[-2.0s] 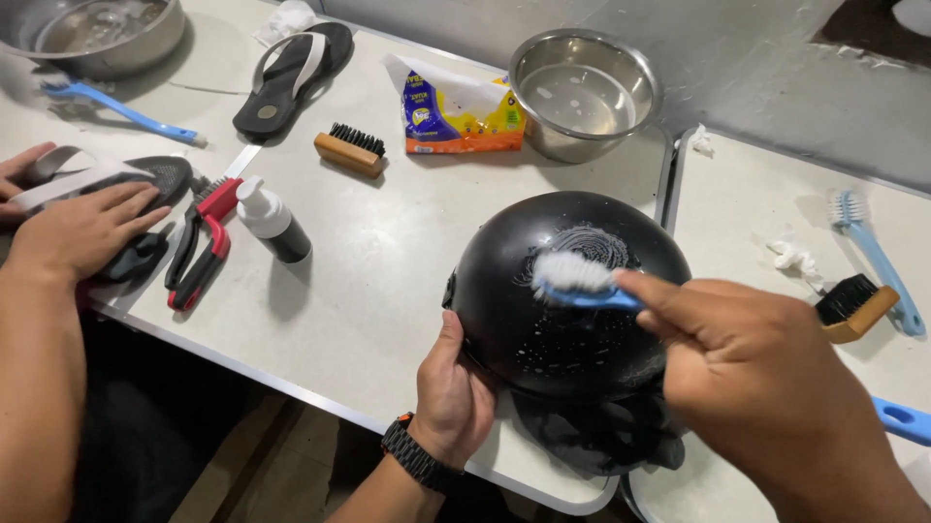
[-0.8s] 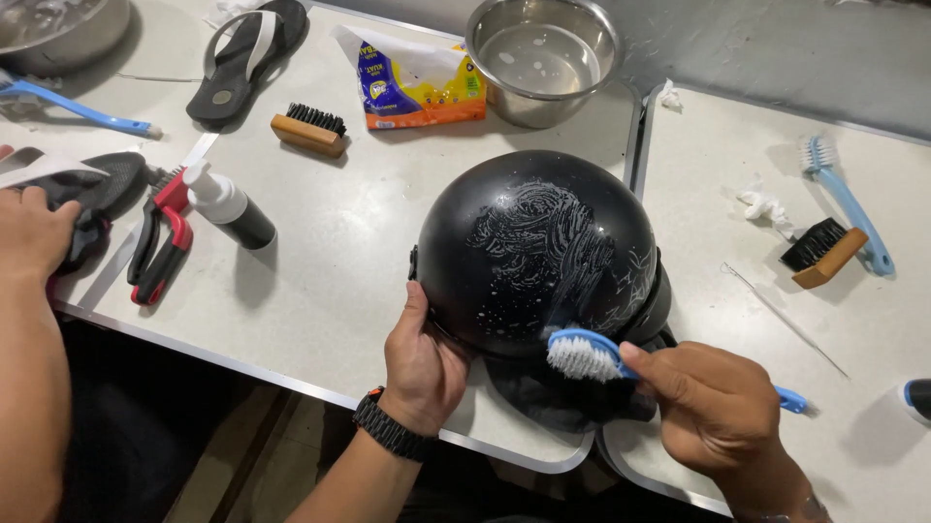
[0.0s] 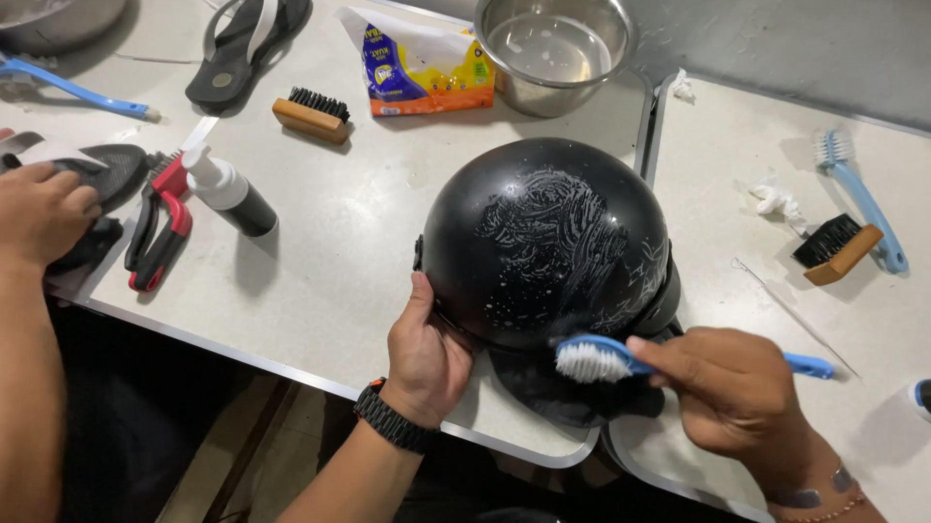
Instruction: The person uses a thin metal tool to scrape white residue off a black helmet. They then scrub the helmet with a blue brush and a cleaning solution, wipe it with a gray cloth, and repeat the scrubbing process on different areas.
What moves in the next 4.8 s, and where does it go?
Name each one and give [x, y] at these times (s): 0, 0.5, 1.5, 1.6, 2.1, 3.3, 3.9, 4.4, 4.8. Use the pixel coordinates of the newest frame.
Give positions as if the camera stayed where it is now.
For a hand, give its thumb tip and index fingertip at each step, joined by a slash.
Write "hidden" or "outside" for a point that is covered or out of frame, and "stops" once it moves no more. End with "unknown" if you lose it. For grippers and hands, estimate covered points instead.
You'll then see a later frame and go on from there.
long blue brush with white bristles: [640, 362] [617, 368] [574, 358] [598, 306] [530, 327] [618, 302] [638, 343] [643, 349] [660, 347]
right hand: [668, 362]/[636, 339] [668, 369]/[613, 353] [631, 357]/[569, 333] [651, 312]/[603, 285] [579, 341]/[521, 303] [632, 314]/[613, 281] [658, 343]/[641, 320] [654, 348]/[649, 327] [670, 346]/[669, 323]

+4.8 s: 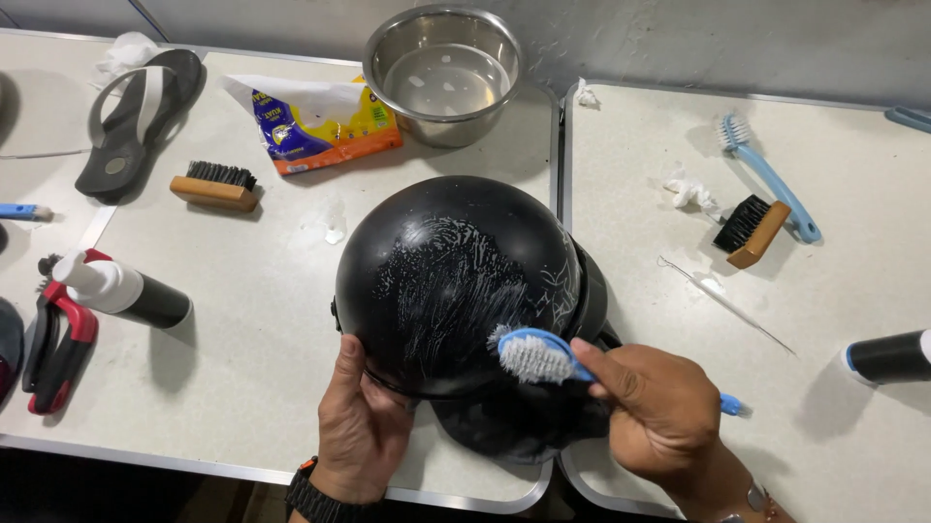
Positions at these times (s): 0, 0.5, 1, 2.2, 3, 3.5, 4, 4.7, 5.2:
long blue brush with white bristles: [585, 368] [590, 352] [605, 323] [613, 330] [583, 365] [609, 313] [585, 348] [598, 354] [579, 363]
right hand: [596, 364]/[587, 343] [586, 359]/[595, 351] [602, 341]/[601, 303] [608, 347]/[613, 310] [587, 365]/[582, 339] [609, 326]/[613, 288] [585, 360]/[580, 322] [604, 357]/[592, 331] [592, 364]/[575, 341]

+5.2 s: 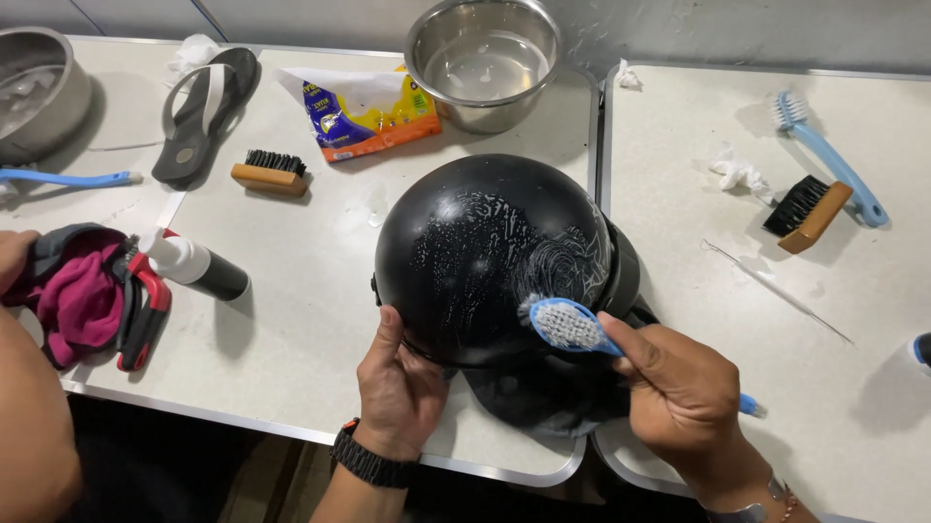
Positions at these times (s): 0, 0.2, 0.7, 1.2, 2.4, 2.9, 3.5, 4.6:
long blue brush with white bristles: [612, 343] [650, 325] [635, 349] [615, 327] [593, 370] [678, 337] [737, 373] [753, 368]
right hand: [625, 346]/[608, 320] [661, 337]/[650, 303] [647, 353]/[632, 324] [620, 328]/[612, 301] [603, 376]/[594, 348] [668, 348]/[682, 309] [714, 372]/[726, 370] [738, 365]/[742, 350]

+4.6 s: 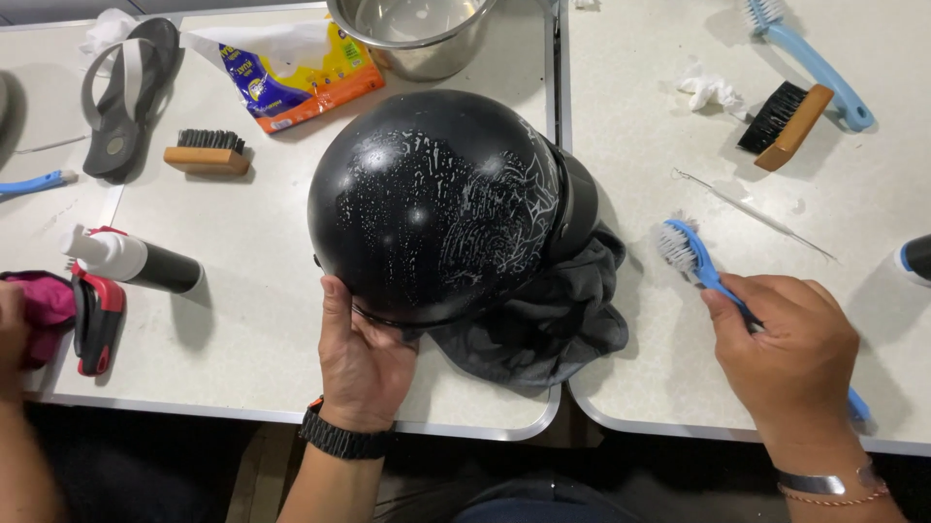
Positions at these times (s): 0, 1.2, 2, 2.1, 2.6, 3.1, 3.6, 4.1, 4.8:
long blue brush with white bristles: [727, 295] [726, 293] [726, 300] [726, 302] [724, 296] [729, 299] [729, 299] [729, 299] [646, 289]
left hand: [328, 281]/[361, 237] [338, 285]/[366, 235] [374, 310]/[365, 242] [375, 310]/[365, 240] [375, 306]/[367, 245] [372, 300]/[371, 244] [368, 302]/[372, 242] [374, 308]/[374, 249] [371, 309]/[368, 255]
right hand: [716, 294]/[720, 277] [710, 289]/[719, 277] [708, 292]/[712, 276] [709, 291]/[713, 275] [706, 288]/[710, 278] [716, 288]/[722, 280] [710, 322]/[698, 317] [725, 314]/[708, 312] [619, 303]/[617, 257]

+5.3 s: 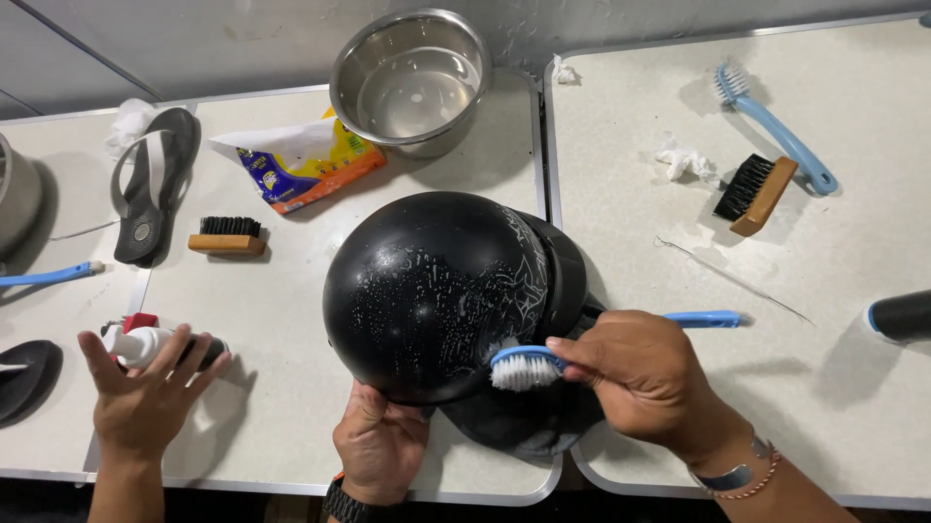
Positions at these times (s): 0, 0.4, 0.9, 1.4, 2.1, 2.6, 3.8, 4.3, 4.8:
long blue brush with white bristles: [566, 359] [574, 353] [581, 336] [582, 337] [576, 357] [540, 366] [505, 352] [501, 299] [460, 398]
right hand: [569, 358]/[549, 343] [568, 347]/[553, 337] [599, 321]/[564, 322] [587, 324]/[564, 325] [569, 344]/[553, 342] [545, 354]/[520, 349] [517, 346]/[492, 330] [527, 286]/[497, 272] [498, 380]/[463, 380]

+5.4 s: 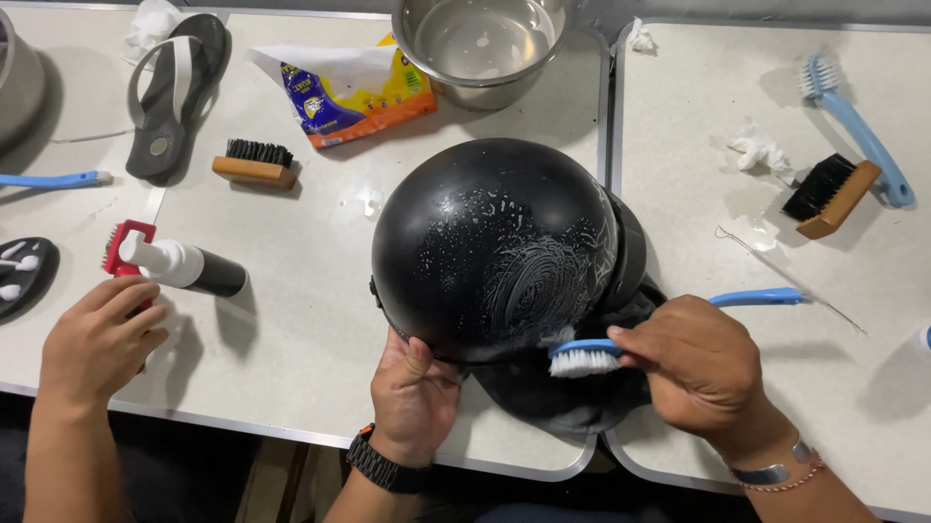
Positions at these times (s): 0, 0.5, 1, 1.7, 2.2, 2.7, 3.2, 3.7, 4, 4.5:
black helmet: [499, 251] [497, 247] [495, 240] [498, 211] [495, 203] [481, 213] [494, 208] [490, 202] [492, 203] [493, 211]
long blue brush with white bristles: [623, 346] [598, 367] [752, 316] [810, 362] stops
gray cloth: [564, 392] [564, 392] [564, 392] [564, 392] [630, 357] [646, 251] [597, 352] [587, 392] [632, 362] [581, 295]
left hand: [423, 336]/[417, 287] [420, 333]/[416, 290] [418, 332]/[423, 283] [400, 278]/[420, 238] [389, 260]/[412, 221] [395, 273]/[423, 229] [399, 266]/[440, 225] [383, 260]/[412, 220] [385, 262]/[413, 223] [390, 269]/[431, 227]
right hand: [625, 339]/[613, 333] [582, 363]/[574, 350] [722, 305]/[745, 272] [630, 366]/[661, 317] [703, 369]/[699, 349] [714, 121]/[735, 85] [524, 351]/[513, 320] [647, 377]/[633, 348] [716, 296]/[724, 311] [540, 284]/[539, 252]

